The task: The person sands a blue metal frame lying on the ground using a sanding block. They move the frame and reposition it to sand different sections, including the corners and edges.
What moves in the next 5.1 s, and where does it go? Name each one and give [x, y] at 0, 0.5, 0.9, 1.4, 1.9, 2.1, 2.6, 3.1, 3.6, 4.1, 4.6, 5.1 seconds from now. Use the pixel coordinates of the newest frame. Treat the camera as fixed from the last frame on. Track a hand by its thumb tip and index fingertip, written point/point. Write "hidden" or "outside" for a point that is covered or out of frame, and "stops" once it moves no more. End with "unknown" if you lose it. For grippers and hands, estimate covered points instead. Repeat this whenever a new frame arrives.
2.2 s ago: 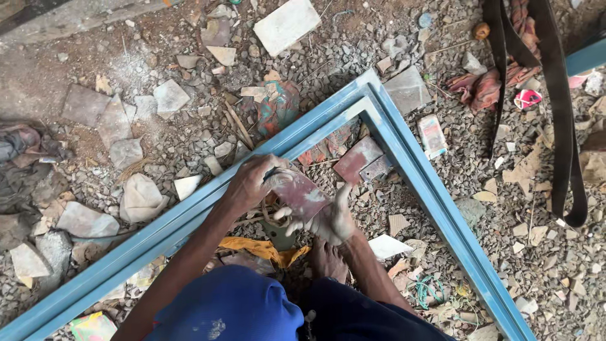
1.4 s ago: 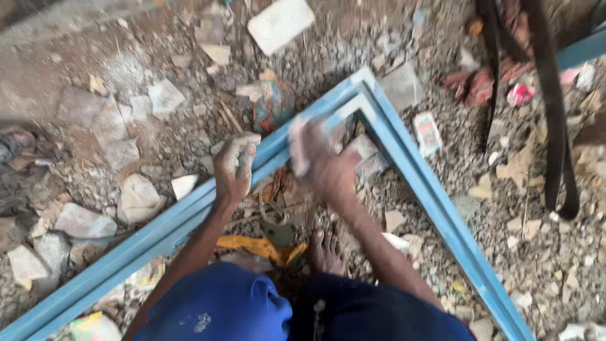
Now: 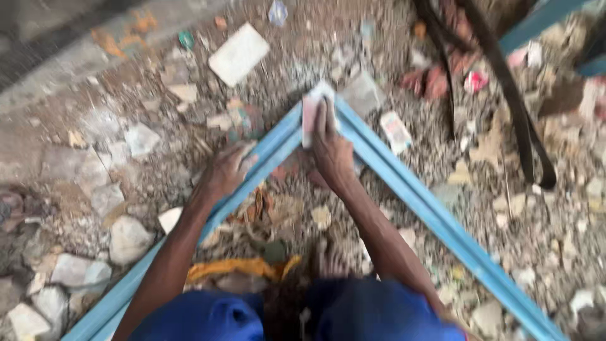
folded pink sandpaper: [314, 117] [304, 133] [289, 153] [293, 143] [345, 145] [323, 119] [331, 136] [336, 137] [329, 135] [333, 135] [334, 141] [361, 167]
left hand: [254, 158]/[252, 141] [253, 159]/[252, 145] [252, 160]/[251, 145] [249, 165]/[249, 145] [253, 159]/[251, 147] [256, 165]/[250, 146] [270, 152]/[267, 125] [274, 149]/[270, 124] stops
right hand: [306, 150]/[313, 125] [306, 137]/[319, 106] [304, 149]/[312, 117] [306, 153]/[310, 124] [325, 166]/[335, 123] [320, 147]/[321, 104] [315, 150]/[325, 119] [316, 145]/[336, 116] [317, 145]/[334, 117] [324, 138]/[337, 118] [335, 167]/[334, 137] [352, 169]/[360, 146]

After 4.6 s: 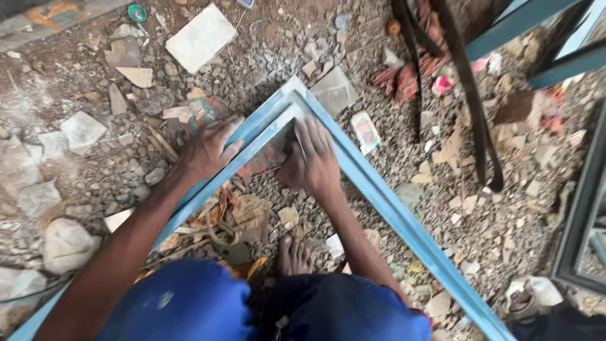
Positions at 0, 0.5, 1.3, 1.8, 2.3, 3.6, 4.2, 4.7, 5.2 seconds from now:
folded pink sandpaper: [303, 138] [329, 166] [330, 172] [324, 184] [318, 196] [210, 288] [210, 288] [210, 288] [120, 294]
dark brown sandpaper sheet: hidden hidden hidden hidden hidden outside hidden hidden [90, 317]
left hand: [240, 142]/[238, 116] [240, 142]/[239, 117] [239, 144]/[238, 118] [241, 141]/[236, 121] [160, 254]/[123, 229] [206, 284]/[185, 278] [222, 289]/[207, 273] [199, 297]/[186, 278] [98, 315]/[73, 308]
right hand: [304, 165]/[303, 134] [320, 167]/[328, 144] [321, 177]/[326, 154] [328, 222]/[326, 192] [326, 204]/[322, 195] [249, 248]/[240, 234] [382, 145]/[388, 130] [389, 170]/[391, 164] [389, 163]/[390, 161]

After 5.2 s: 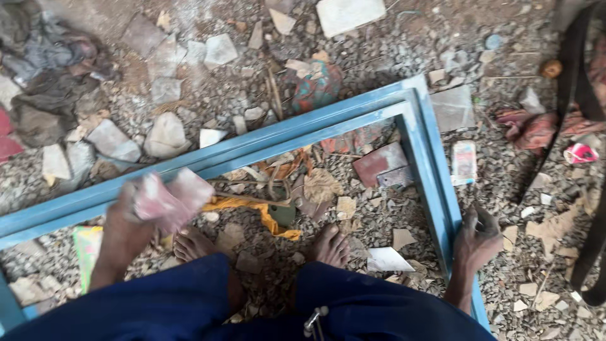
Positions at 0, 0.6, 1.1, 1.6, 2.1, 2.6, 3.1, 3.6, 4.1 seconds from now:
folded pink sandpaper: [187, 194] [104, 149] [109, 148] [57, 190] [52, 188] [376, 205] [415, 295] outside [479, 337]
dark brown sandpaper sheet: [156, 202] [34, 129] [91, 132] [87, 188] [85, 189] [386, 159] [446, 265] outside [459, 336]
shiny metal scraper blade: [211, 137] [211, 137] [211, 137] [209, 139] [230, 88] outside outside outside hidden
left hand: [162, 204]/[149, 187] [87, 145]/[80, 137] [125, 144]/[98, 132] [83, 183]/[59, 191] [86, 183]/[56, 181] [378, 193]/[375, 173] [434, 289]/[443, 265] outside [458, 331]/[474, 314]
right hand: [474, 211]/[476, 210] [485, 220]/[488, 217] [236, 138]/[238, 128] [222, 123]/[201, 131] [238, 82]/[239, 82] outside outside outside outside

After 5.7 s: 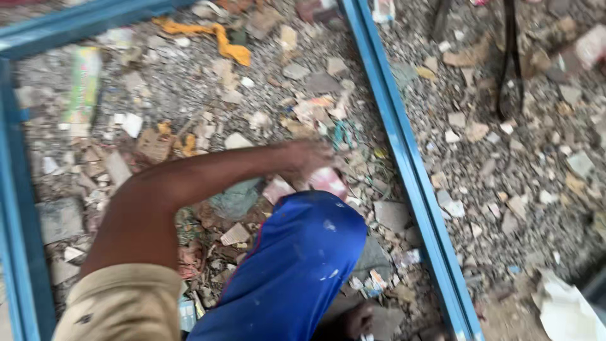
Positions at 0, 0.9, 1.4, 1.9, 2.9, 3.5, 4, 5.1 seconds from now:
left hand: [306, 196]/[345, 159] [377, 228]/[380, 229] outside/[425, 331] outside/[395, 339] [402, 245]/[454, 228] [399, 238]/[423, 214] stops
right hand: [434, 303]/[458, 301] [402, 302]/[389, 286] outside outside outside outside outside outside

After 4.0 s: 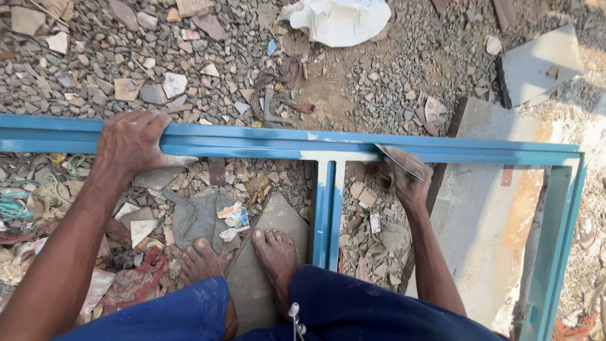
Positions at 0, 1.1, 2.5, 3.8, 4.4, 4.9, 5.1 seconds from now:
dark brown sandpaper sheet: [400, 161] [374, 148] [362, 147] [375, 140] [389, 132] [374, 177] [415, 182]
left hand: [190, 160]/[163, 122] [191, 158]/[163, 123] [186, 156]/[162, 126] [187, 142]/[169, 120] [196, 166]/[168, 127] [193, 169]/[165, 126] [191, 169]/[166, 125]
right hand: [370, 147]/[367, 136] [361, 140]/[374, 133] [354, 140]/[362, 137] [343, 128]/[356, 125] [374, 125]/[382, 126] [376, 169]/[377, 159] [387, 166]/[393, 157]

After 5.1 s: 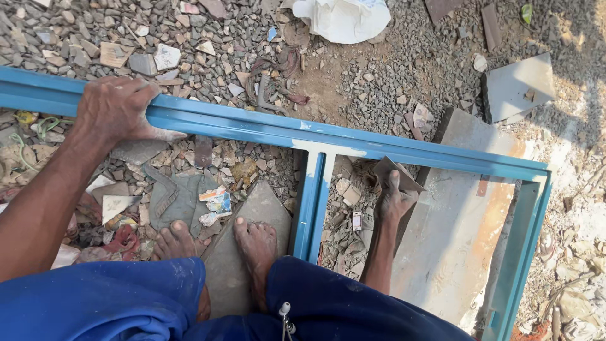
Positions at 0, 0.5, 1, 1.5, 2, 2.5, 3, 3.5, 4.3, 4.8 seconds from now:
dark brown sandpaper sheet: [397, 176] [358, 168] [352, 203] [351, 175] [350, 194] [345, 215] [352, 172] [342, 205] [324, 199] [298, 167]
left hand: [176, 143]/[154, 94] [178, 143]/[152, 93] [179, 147]/[153, 92] [181, 147]/[152, 94] [184, 145]/[154, 94] [186, 142]/[152, 93] [186, 136]/[154, 93] [184, 142]/[153, 94] [124, 110]/[121, 84] [111, 107]/[109, 90]
right hand: [372, 158]/[378, 151] [361, 152]/[358, 149] [339, 191]/[338, 188] [336, 169]/[334, 172] [334, 179]/[331, 180] [334, 176]/[335, 175] [334, 156]/[337, 156] [328, 164]/[330, 161] [314, 174]/[314, 168] [301, 176]/[299, 176]

